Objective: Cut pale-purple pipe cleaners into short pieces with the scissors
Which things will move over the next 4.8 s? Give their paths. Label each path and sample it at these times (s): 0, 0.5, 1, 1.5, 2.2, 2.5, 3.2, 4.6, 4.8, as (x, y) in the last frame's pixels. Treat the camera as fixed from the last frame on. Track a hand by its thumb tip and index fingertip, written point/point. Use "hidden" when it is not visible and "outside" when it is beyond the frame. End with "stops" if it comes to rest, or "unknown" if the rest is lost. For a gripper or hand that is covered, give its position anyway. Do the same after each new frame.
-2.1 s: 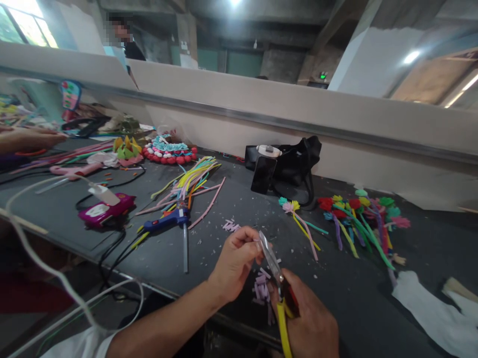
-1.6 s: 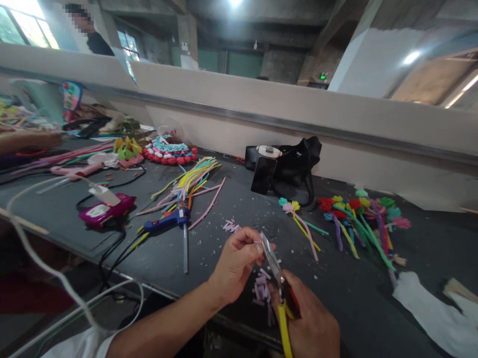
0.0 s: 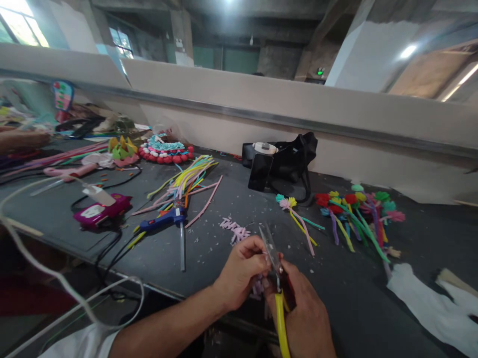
scissors with yellow and red handles: (278, 284) (278, 284) (291, 281) (310, 279) (281, 283) (278, 286) stops
short pale-purple pipe cleaner piece: (267, 260) (269, 260) (266, 244) (282, 274) (267, 242) (263, 245) (264, 247) (257, 239) (255, 238)
left hand: (274, 266)/(269, 258) (279, 267)/(271, 258) (269, 255)/(265, 253) (284, 287)/(279, 284) (267, 251)/(266, 248) (266, 254)/(264, 248) (269, 259)/(268, 253) (257, 248)/(255, 244) (255, 248)/(253, 245)
right hand: (274, 283)/(277, 262) (279, 286)/(275, 262) (281, 273)/(283, 263) (292, 270)/(297, 255) (277, 278)/(280, 260) (274, 283)/(277, 262) (277, 284)/(276, 266) (272, 283)/(275, 269) (272, 284)/(273, 270)

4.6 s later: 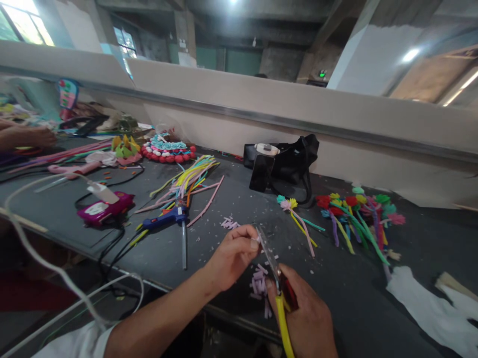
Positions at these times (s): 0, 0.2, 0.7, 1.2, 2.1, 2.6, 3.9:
scissors with yellow and red handles: (278, 287) (277, 287) (307, 272) (316, 268) (291, 271) (278, 270) (276, 274)
short pale-purple pipe cleaner piece: hidden hidden hidden hidden (246, 228) (257, 235) (263, 242)
left hand: (259, 247)/(257, 243) (257, 247)/(255, 244) (239, 237)/(245, 236) (244, 236)/(249, 236) (246, 228)/(246, 229) (260, 235)/(260, 235) (270, 243)/(266, 244)
right hand: (273, 283)/(275, 269) (273, 283)/(274, 270) (293, 264)/(297, 259) (300, 261)/(302, 253) (285, 266)/(291, 252) (274, 268)/(277, 250) (278, 277)/(275, 254)

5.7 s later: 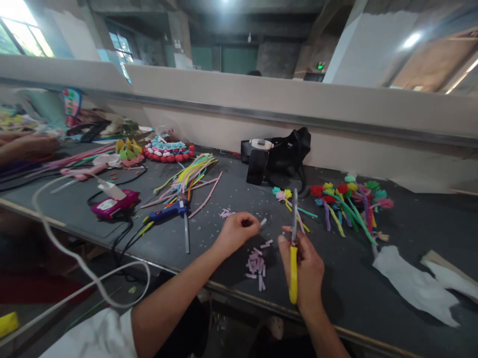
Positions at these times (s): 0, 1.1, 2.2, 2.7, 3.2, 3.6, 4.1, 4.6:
scissors with yellow and red handles: hidden (293, 253) (269, 261) (268, 263) (268, 260) (280, 255) (288, 251) (290, 252)
short pale-purple pipe cleaner piece: (263, 223) (269, 245) (253, 229) (252, 230) (256, 234) (254, 226) (268, 242) (267, 243)
left hand: (258, 228)/(258, 230) (271, 251)/(267, 251) (257, 231)/(254, 232) (257, 231)/(253, 232) (260, 235)/(257, 235) (257, 232)/(255, 233) (265, 248)/(264, 252) (265, 253)/(266, 252)

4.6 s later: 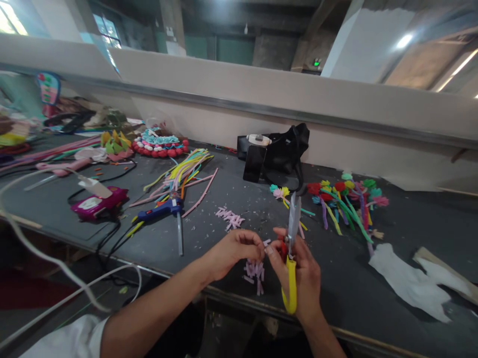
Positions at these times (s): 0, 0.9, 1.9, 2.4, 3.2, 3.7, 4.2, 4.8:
scissors with yellow and red handles: (291, 254) (268, 258) (267, 260) (267, 257) (266, 258) (284, 252) (293, 251) (282, 254)
short pale-purple pipe cleaner piece: (266, 245) (245, 221) (246, 222) (253, 232) (255, 232) (257, 228) (267, 245) (250, 221)
left hand: (264, 256)/(265, 254) (248, 222)/(246, 223) (248, 223)/(247, 224) (257, 232)/(254, 234) (258, 233)/(256, 236) (257, 234)/(254, 239) (265, 252)/(263, 257) (252, 229)/(250, 230)
right hand: (274, 247)/(276, 233) (269, 257)/(267, 241) (268, 261)/(267, 242) (268, 258)/(269, 239) (270, 260)/(267, 239) (273, 246)/(279, 234) (274, 245)/(280, 231) (273, 249)/(280, 235)

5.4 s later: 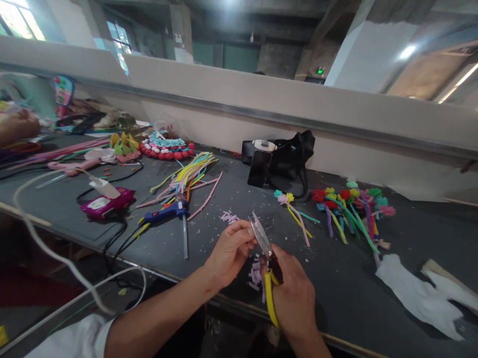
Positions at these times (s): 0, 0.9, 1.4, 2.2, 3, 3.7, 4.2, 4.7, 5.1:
scissors with yellow and red handles: (269, 265) (269, 265) (269, 265) (269, 267) (268, 263) (267, 264) (267, 264) (271, 264) (294, 261)
short pale-purple pipe cleaner piece: (252, 228) (257, 235) (256, 234) (257, 235) (258, 236) (254, 232) (257, 233) (261, 234) (272, 249)
left hand: (258, 232)/(254, 233) (261, 235)/(257, 237) (261, 234)/(256, 236) (261, 235)/(257, 238) (263, 239)/(260, 241) (259, 232)/(255, 238) (261, 235)/(258, 238) (263, 238)/(260, 243) (269, 254)/(268, 258)
right hand: (268, 264)/(269, 246) (272, 265)/(269, 248) (271, 265)/(270, 248) (273, 267)/(269, 247) (269, 267)/(265, 248) (266, 264)/(266, 248) (268, 267)/(262, 250) (268, 262)/(265, 254) (277, 253)/(282, 241)

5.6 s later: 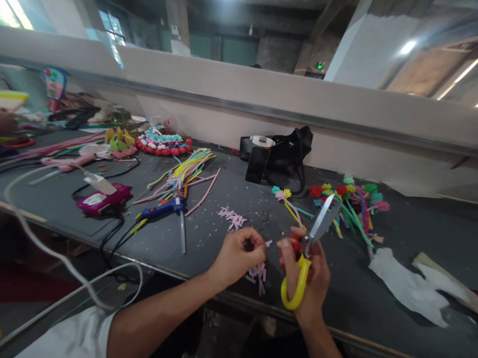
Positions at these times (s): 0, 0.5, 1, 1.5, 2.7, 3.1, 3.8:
scissors with yellow and red handles: (305, 255) (292, 257) (266, 260) (264, 261) (266, 256) (265, 257) (269, 259)
short pale-purple pipe cleaner piece: (268, 244) (270, 245) (247, 224) (248, 226) (252, 232) (253, 234) (259, 234)
left hand: (262, 248)/(263, 252) (269, 250)/(265, 251) (249, 223)/(247, 227) (251, 225)/(249, 229) (255, 229)/(253, 234) (258, 232)/(255, 236) (263, 239)/(258, 241)
right hand: (286, 241)/(292, 231) (276, 246)/(280, 235) (268, 259)/(265, 242) (266, 261)/(264, 244) (267, 256)/(268, 239) (266, 257)/(266, 240) (267, 258)/(263, 251)

